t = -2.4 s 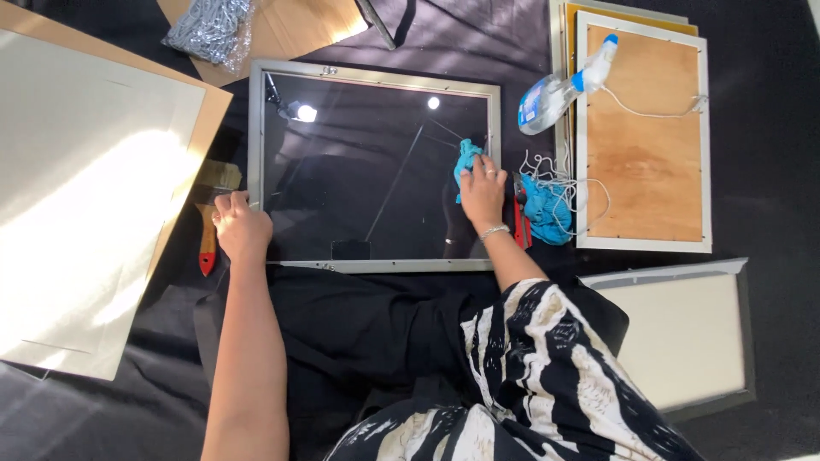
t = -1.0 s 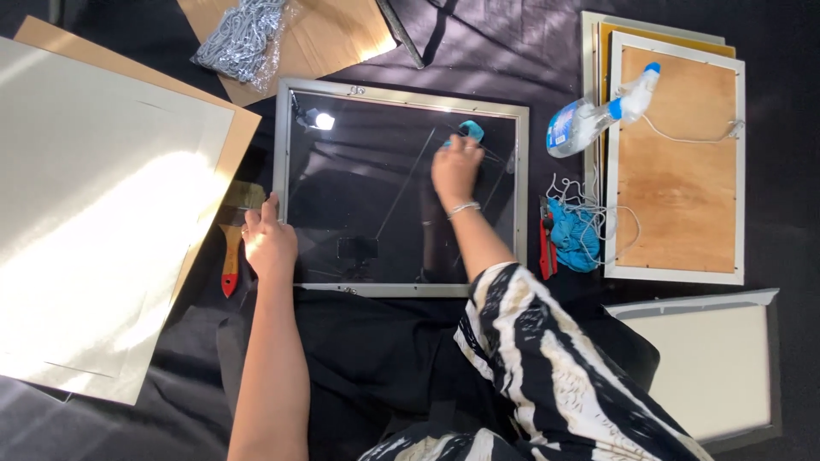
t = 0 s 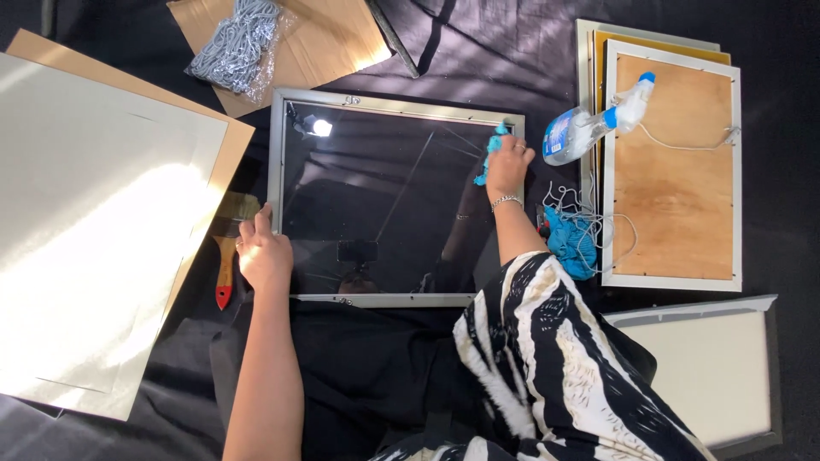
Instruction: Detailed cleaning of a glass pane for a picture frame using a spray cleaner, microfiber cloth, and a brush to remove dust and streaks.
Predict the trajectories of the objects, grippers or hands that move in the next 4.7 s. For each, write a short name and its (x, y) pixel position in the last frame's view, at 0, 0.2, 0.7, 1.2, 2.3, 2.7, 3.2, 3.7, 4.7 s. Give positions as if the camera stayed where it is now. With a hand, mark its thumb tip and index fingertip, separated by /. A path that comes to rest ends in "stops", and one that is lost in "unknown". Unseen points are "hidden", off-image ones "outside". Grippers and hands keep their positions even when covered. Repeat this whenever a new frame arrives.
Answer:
turquoise microfiber cloth: (493, 150) (460, 140) (291, 127) (360, 122) (291, 167) (440, 171) (429, 187) (289, 216) (357, 204)
left hand: (268, 238)/(269, 206) (267, 239)/(265, 206) (269, 237)/(269, 207) (269, 240)/(269, 209) (272, 240)/(265, 209) (274, 241)/(270, 213) (273, 242)/(271, 212) (273, 243)/(269, 211) (281, 265)/(284, 220)
right hand: (499, 151)/(505, 143) (447, 153)/(457, 142) (296, 151)/(289, 137) (369, 135)/(363, 127) (292, 190)/(286, 178) (443, 191)/(444, 181) (420, 205)/(419, 193) (295, 247)/(287, 242) (336, 229)/(339, 213)

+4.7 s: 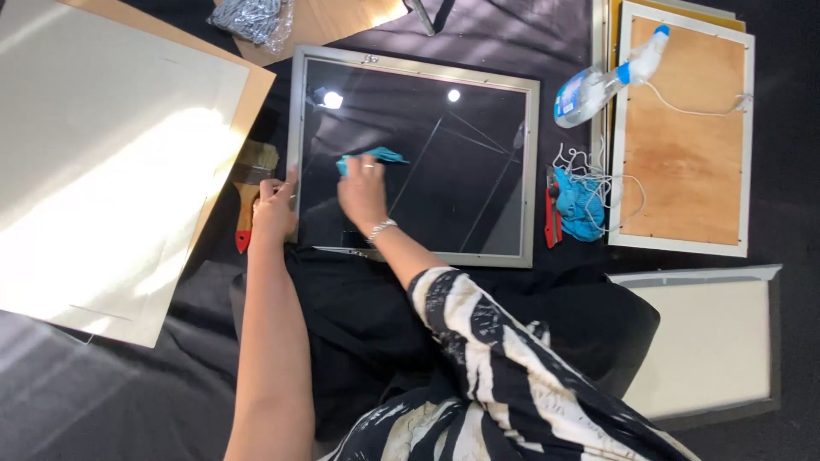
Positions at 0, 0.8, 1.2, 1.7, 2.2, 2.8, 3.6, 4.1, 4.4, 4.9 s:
turquoise microfiber cloth: (366, 158) (443, 200) (468, 207) (323, 181) (399, 217) (444, 216) (322, 211) (473, 225) (494, 225) (368, 213)
right hand: (345, 181)/(349, 164) (458, 216)/(454, 213) (466, 215)/(465, 207) (312, 206)/(306, 198) (420, 228)/(417, 231) (443, 238)/(443, 231) (329, 226)/(329, 231) (489, 232)/(491, 241) (501, 237)/(500, 238) (370, 225)/(362, 230)

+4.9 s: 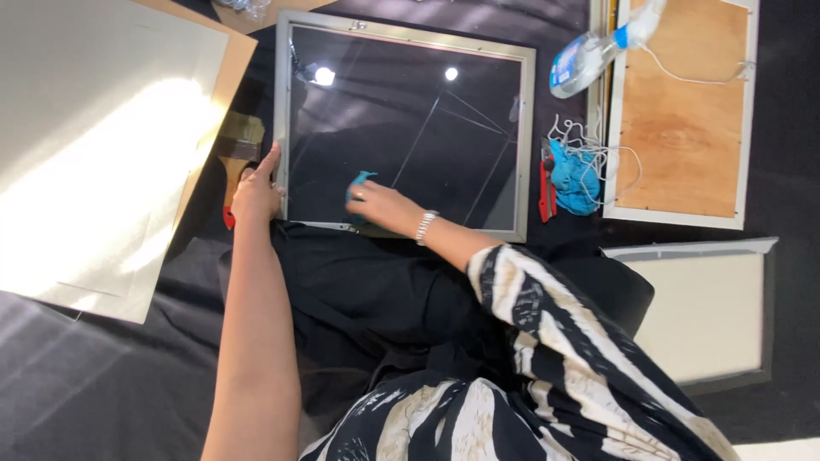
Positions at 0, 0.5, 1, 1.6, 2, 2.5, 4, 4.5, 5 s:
turquoise microfiber cloth: (357, 191) (313, 187) (436, 205) (490, 199) (357, 198) (305, 132) (307, 191) (319, 95) (336, 74)
right hand: (360, 204)/(352, 209) (335, 204)/(339, 214) (447, 214)/(449, 219) (497, 223)/(490, 212) (362, 220)/(354, 208) (309, 142)/(300, 129) (301, 220)/(290, 218) (323, 96)/(315, 91) (328, 87)/(321, 72)

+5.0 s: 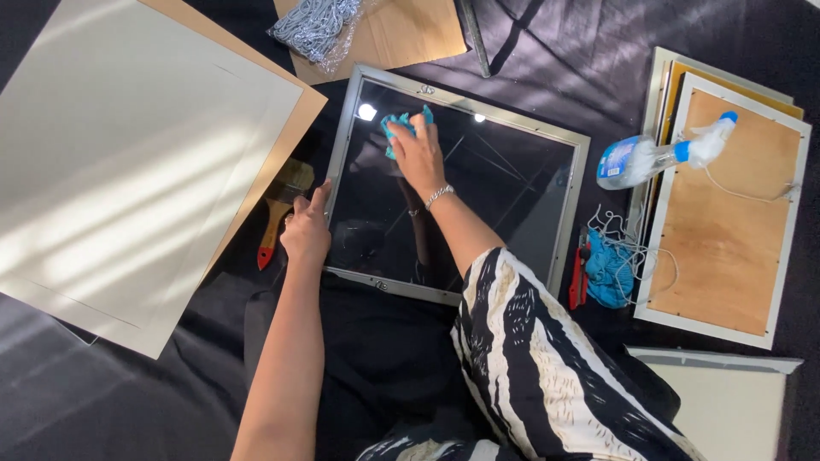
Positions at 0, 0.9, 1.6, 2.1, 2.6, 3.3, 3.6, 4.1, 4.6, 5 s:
turquoise microfiber cloth: (401, 128) (419, 144) (403, 242) (453, 170) (459, 151) (475, 206) (505, 140) (490, 256) (512, 199) (534, 132)
right hand: (392, 139)/(388, 125) (418, 148)/(411, 144) (407, 257)/(398, 240) (453, 174)/(446, 166) (458, 163)/(455, 150) (480, 205)/(479, 204) (511, 133)/(510, 122) (494, 274)/(484, 260) (518, 207)/(510, 199) (540, 136)/(537, 119)

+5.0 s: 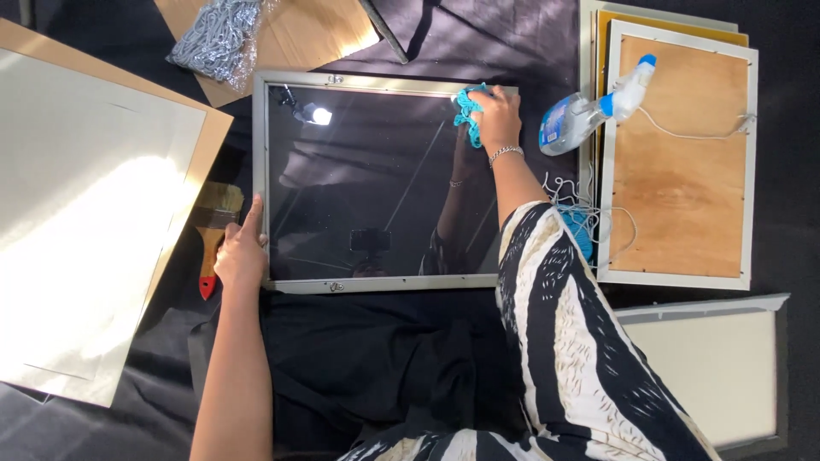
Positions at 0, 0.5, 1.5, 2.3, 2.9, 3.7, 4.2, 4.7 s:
turquoise microfiber cloth: (469, 110) (459, 243) (456, 232) (477, 138) (478, 254) (479, 108) (478, 240) (477, 170)
left hand: (262, 236)/(256, 197) (265, 232)/(256, 194) (427, 281)/(426, 277) (431, 276)/(431, 275) (425, 285)/(429, 274) (423, 278)/(428, 272) (422, 281)/(428, 274) (429, 280)/(432, 279)
right hand: (475, 114)/(469, 96) (463, 251)/(453, 247) (464, 242)/(454, 237) (482, 147)/(480, 132) (482, 265)/(476, 250) (487, 115)/(485, 92) (483, 253)/(478, 241) (481, 174)/(477, 162)

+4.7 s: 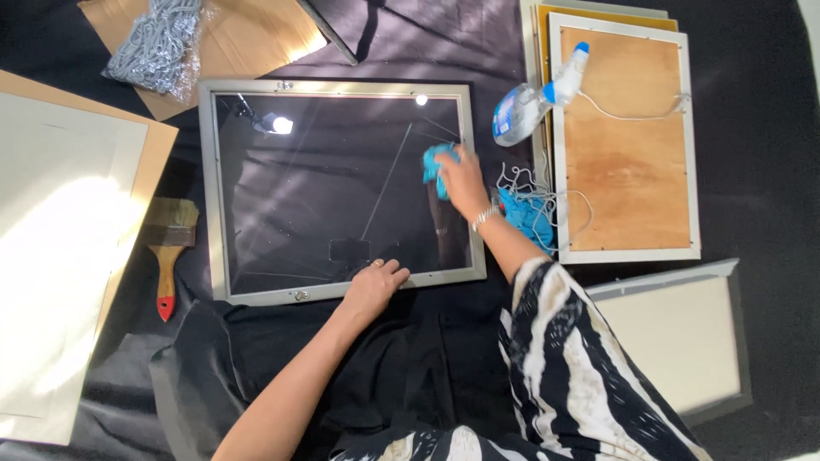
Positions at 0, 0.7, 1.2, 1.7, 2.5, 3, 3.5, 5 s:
turquoise microfiber cloth: (437, 166) (412, 177) (391, 210) (389, 119) (347, 235) (348, 159) (321, 153) (251, 236)
left hand: (398, 278)/(401, 278) (398, 278)/(401, 275) (386, 275)/(390, 278) (385, 272)/(390, 277) (217, 218)/(216, 179) (201, 210)/(208, 173) (213, 215)/(206, 180) (207, 211)/(209, 184)
right hand: (441, 170)/(435, 158) (416, 188)/(407, 178) (393, 221)/(399, 199) (390, 130)/(384, 115) (354, 246)/(343, 240) (355, 167)/(341, 158) (332, 168)/(321, 154) (255, 251)/(251, 237)

